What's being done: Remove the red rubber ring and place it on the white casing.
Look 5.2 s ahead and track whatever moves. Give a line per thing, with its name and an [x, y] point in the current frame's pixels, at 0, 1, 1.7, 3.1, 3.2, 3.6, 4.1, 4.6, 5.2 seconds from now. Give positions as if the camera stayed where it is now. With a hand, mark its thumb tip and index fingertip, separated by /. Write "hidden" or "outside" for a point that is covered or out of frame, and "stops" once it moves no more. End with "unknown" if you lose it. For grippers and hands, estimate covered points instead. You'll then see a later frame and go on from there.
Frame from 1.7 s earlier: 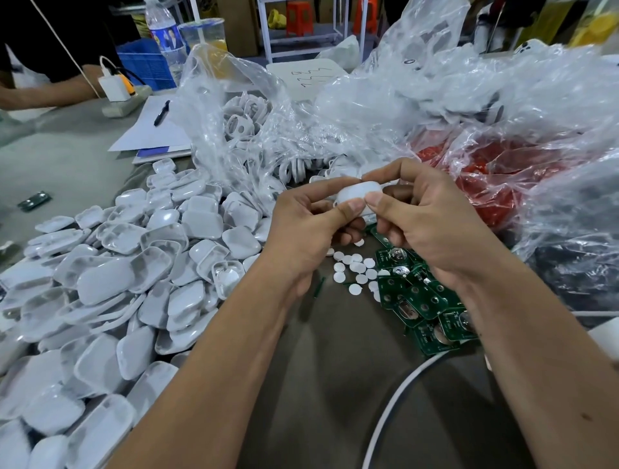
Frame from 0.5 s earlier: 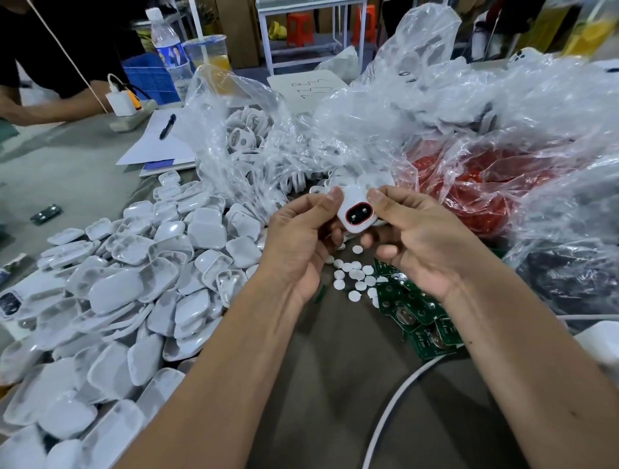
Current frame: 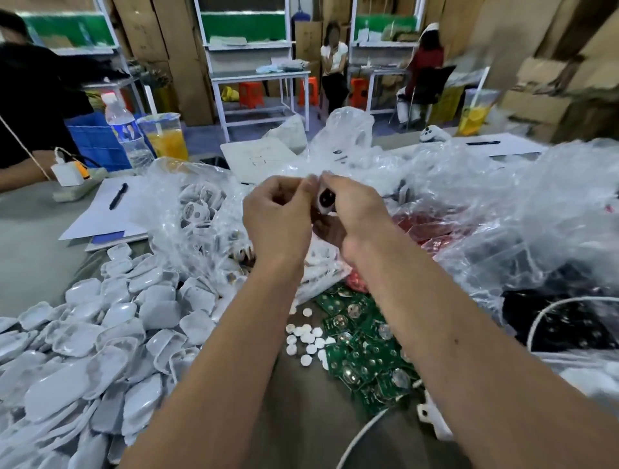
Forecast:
white casing front with oval opening: hidden hidden hidden [326, 199] [335, 197] [317, 237] [347, 241] [471, 261] [403, 226]
left hand: [309, 180]/[312, 188] [308, 166]/[322, 150] [215, 237]/[230, 232] [238, 259]/[237, 259] [236, 246]/[238, 245] [276, 314]/[286, 319] [351, 238]/[339, 247] [469, 249]/[483, 257] [397, 226]/[411, 211]
right hand: [318, 179]/[309, 185] [348, 137]/[342, 141] [273, 252]/[264, 255] [306, 222]/[348, 213] [312, 212]/[355, 207] [303, 265]/[332, 255] [351, 265]/[354, 246] [519, 324]/[516, 307] [490, 232]/[489, 246]

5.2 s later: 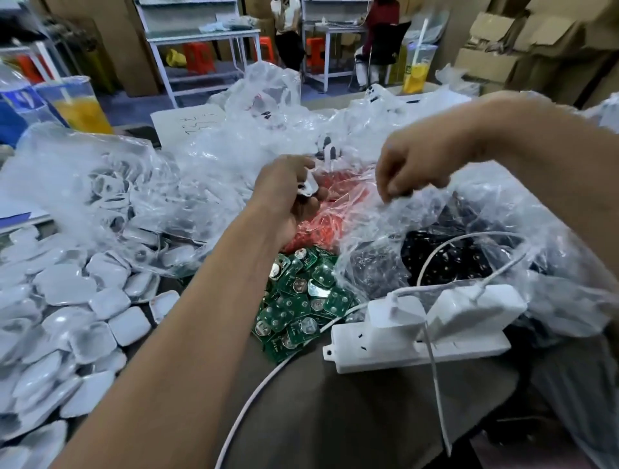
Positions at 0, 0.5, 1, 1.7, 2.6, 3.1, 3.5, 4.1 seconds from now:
white casing front with oval opening: [308, 185] [290, 208] [285, 221] [280, 238] [184, 260] [171, 263] [167, 259] [172, 255]
red rubber ring: hidden hidden hidden [314, 124] [205, 249] [201, 254] [200, 249] [202, 245]
left hand: [302, 185]/[313, 168] [290, 194]/[298, 190] [290, 191]/[294, 195] [286, 201]/[286, 217] [200, 268]/[201, 251] [201, 272]/[194, 254] [203, 267]/[189, 252] [206, 257]/[194, 254]
right hand: [391, 185]/[390, 199] [332, 206]/[335, 211] [324, 193]/[345, 183] [326, 124]/[324, 123] [209, 248]/[203, 238] [191, 252]/[192, 246] [203, 244]/[193, 241] [211, 243]/[200, 239]

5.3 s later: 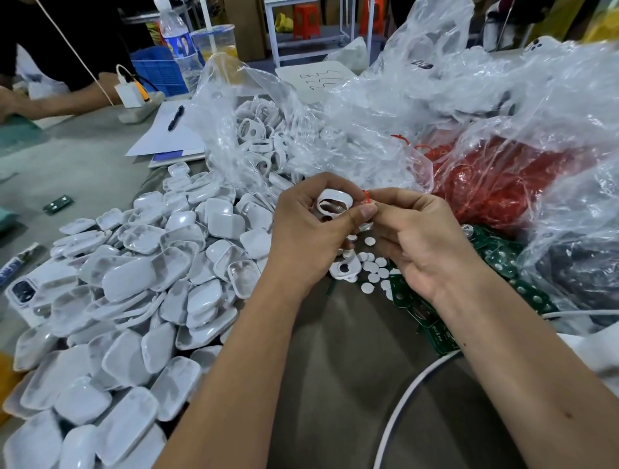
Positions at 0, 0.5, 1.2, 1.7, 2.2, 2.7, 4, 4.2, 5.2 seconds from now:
white casing front with oval opening: [334, 203] [331, 205] [343, 207] [354, 230] [365, 219] [367, 217] [368, 223] [366, 220] [361, 208]
red rubber ring: [367, 197] [363, 197] [366, 206] [365, 205] [364, 208] [364, 207] hidden hidden [301, 373]
left hand: [373, 208]/[360, 206] [366, 210]/[357, 211] [330, 188]/[357, 191] [345, 199]/[355, 200] [356, 228]/[367, 192] [358, 222]/[370, 193] [356, 205]/[372, 196] [355, 203]/[371, 196] [355, 208]/[368, 201]
right hand: [357, 208]/[360, 200] [366, 206]/[355, 190] [369, 191]/[370, 191] [372, 194]/[372, 192] [370, 199]/[372, 200] [373, 195]/[373, 198] [366, 198]/[381, 207] [364, 200]/[375, 203] [370, 203]/[378, 198]

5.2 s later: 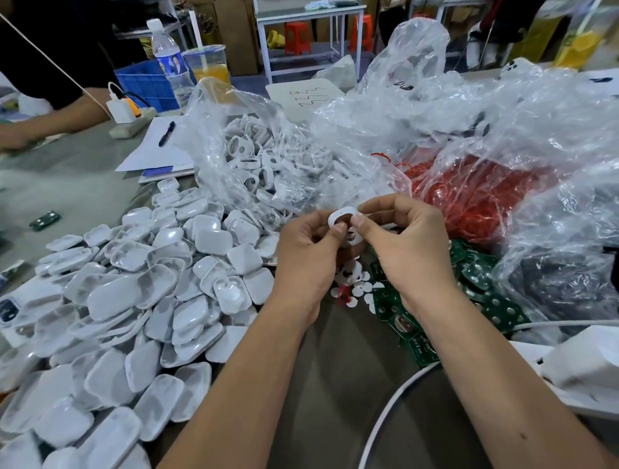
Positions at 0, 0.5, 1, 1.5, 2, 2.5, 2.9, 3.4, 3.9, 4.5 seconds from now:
white casing front with oval opening: [345, 224] [312, 212] [311, 215] [294, 212] [283, 210] [316, 225] [311, 224] [311, 229] [331, 224] [345, 227]
red rubber ring: [344, 294] [344, 294] [344, 294] [317, 272] [290, 251] [342, 206] [342, 208] [341, 210] [355, 205] [344, 222]
left hand: [340, 224]/[352, 217] [308, 212]/[317, 204] [307, 210]/[309, 205] [293, 206]/[292, 194] [277, 198]/[288, 184] [319, 207]/[332, 206] [340, 217]/[332, 211] [335, 215]/[328, 217] [339, 225]/[344, 206] [344, 238]/[350, 212]
right hand: [353, 219]/[360, 214] [298, 370]/[297, 339] [277, 358]/[288, 362] [269, 412]/[269, 376] [294, 257]/[294, 265] [346, 212]/[352, 207] [349, 209]/[355, 208] [344, 212]/[346, 209] [361, 201]/[366, 197] [349, 216]/[352, 215]

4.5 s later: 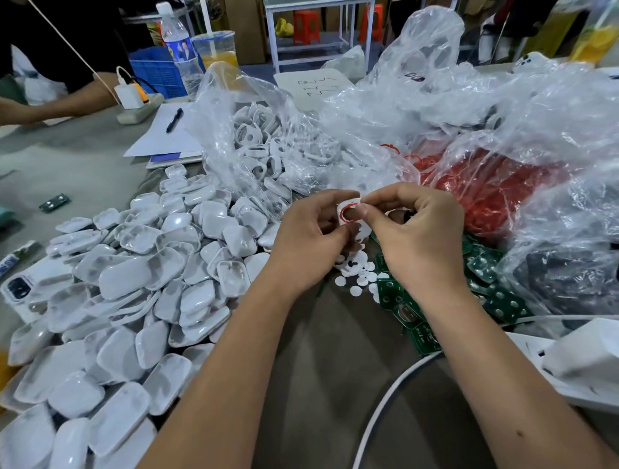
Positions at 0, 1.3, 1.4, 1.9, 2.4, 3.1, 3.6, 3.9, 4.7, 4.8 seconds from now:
left hand: [350, 228]/[357, 202] [354, 225]/[358, 199] [355, 224]/[358, 200] [363, 226]/[359, 196] [357, 225]/[355, 195] [350, 222]/[356, 196] [349, 225]/[359, 200] [341, 232]/[351, 206] [347, 228]/[357, 207] [344, 225]/[352, 205]
right hand: [356, 206]/[360, 204] [364, 209]/[364, 209] [362, 211]/[363, 210] [365, 203]/[367, 205] [365, 203]/[366, 205] [362, 203]/[364, 203] [354, 209]/[366, 211] [348, 217]/[354, 211] [348, 208]/[359, 217] [365, 191]/[364, 212]

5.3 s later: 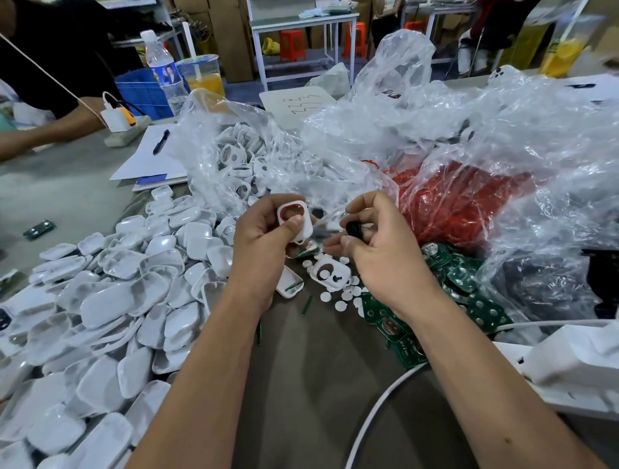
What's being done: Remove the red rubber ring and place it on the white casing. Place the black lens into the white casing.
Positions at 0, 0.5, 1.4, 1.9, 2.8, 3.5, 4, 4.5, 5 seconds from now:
white casing front with oval opening: [295, 221] [277, 228] [294, 228] [308, 227] [331, 227] [330, 223] [324, 214] [315, 210] [315, 212]
red rubber ring: [292, 214] [292, 219] [292, 229] [312, 218] [341, 226] [338, 221] hidden hidden hidden
black oval lens: [354, 230] [336, 235] [331, 220] [342, 221] [341, 226] [338, 221] hidden hidden hidden
left hand: [298, 220]/[304, 206] [283, 225]/[289, 213] [332, 233]/[320, 230] [319, 227]/[321, 211] [326, 229]/[326, 222] [324, 223]/[325, 214] [322, 205]/[332, 209] [312, 206]/[328, 199] [318, 209]/[331, 200]
right hand: [351, 238]/[347, 216] [332, 242]/[330, 234] [334, 218]/[332, 210] [344, 224]/[335, 205] [336, 225]/[345, 219] [346, 218]/[343, 213] [328, 231]/[333, 220] [334, 218]/[326, 208] [328, 217]/[326, 204]

